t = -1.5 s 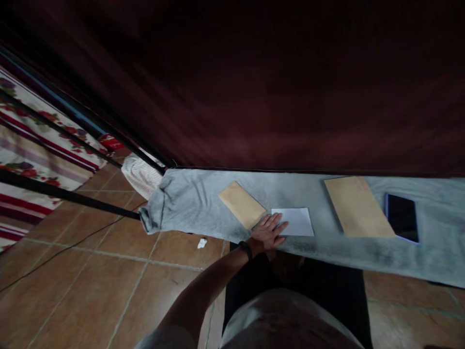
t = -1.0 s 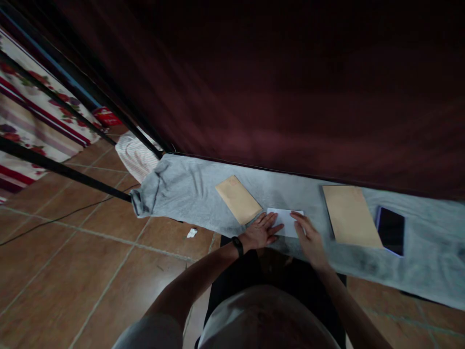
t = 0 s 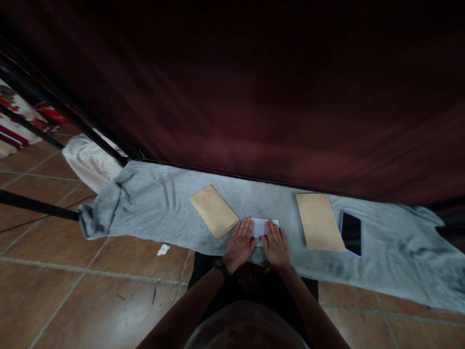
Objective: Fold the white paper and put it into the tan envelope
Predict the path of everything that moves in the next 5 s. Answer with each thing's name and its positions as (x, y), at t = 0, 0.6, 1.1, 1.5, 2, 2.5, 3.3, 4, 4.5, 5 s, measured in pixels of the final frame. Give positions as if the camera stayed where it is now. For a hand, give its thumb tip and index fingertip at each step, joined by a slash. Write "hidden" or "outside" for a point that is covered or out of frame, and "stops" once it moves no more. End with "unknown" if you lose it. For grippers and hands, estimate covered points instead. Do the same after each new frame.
folded white paper: (261, 231) (261, 231) (261, 231) (261, 231) (261, 231) (261, 234) (257, 242) (269, 247) (280, 245) (269, 241)
small tan envelope: (214, 211) (214, 211) (214, 211) (214, 211) (214, 211) (214, 211) (219, 214) (224, 216) (230, 222) (224, 229)
left hand: (257, 240)/(253, 223) (256, 248)/(259, 231) (256, 260)/(257, 238) (255, 260)/(256, 238) (252, 257)/(253, 237) (244, 249)/(249, 235) unknown
right hand: (265, 239)/(267, 224) (267, 241)/(267, 226) (273, 244)/(275, 229) (270, 244)/(271, 229) (268, 243)/(270, 229) (276, 235)/(281, 224) (271, 246)/(271, 242) (281, 246)/(278, 242) (289, 244)/(287, 239) (264, 246)/(262, 245)

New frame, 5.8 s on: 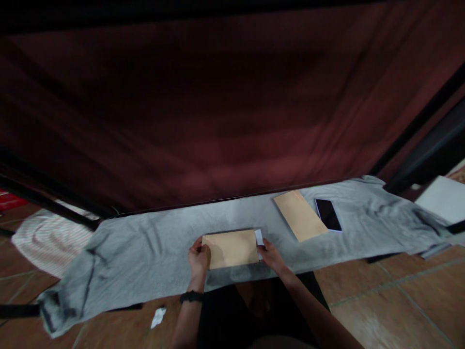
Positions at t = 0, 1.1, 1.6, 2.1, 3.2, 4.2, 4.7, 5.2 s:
small tan envelope: (230, 249) (232, 250) (245, 229) stops
left hand: (204, 247)/(203, 239) (207, 247)/(207, 240) (216, 224)/(215, 214) (250, 262)/(252, 249) (253, 235)/(253, 223) (246, 257)/(250, 242) (247, 265)/(251, 248) (244, 257)/(249, 246)
right hand: (258, 246)/(257, 248) (260, 247)/(258, 244) (260, 243)/(260, 244) (262, 254)/(256, 245) (246, 268)/(243, 254) (251, 267)/(243, 255) (243, 226)/(240, 217) (252, 227)/(251, 224)

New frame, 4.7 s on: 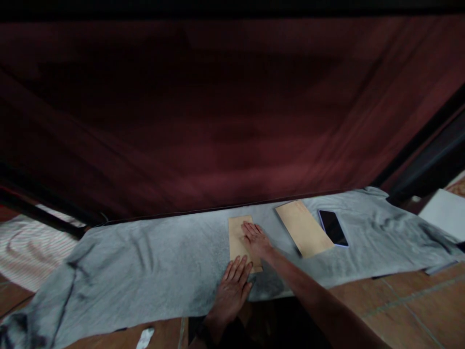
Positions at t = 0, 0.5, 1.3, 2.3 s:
small tan envelope: (243, 244) (244, 242) (245, 229) (247, 241)
left hand: (249, 284)/(254, 265) (245, 274)/(250, 261) (246, 257)/(246, 251) (253, 249)/(254, 239)
right hand: (245, 238)/(241, 228) (255, 240)/(253, 236) unknown

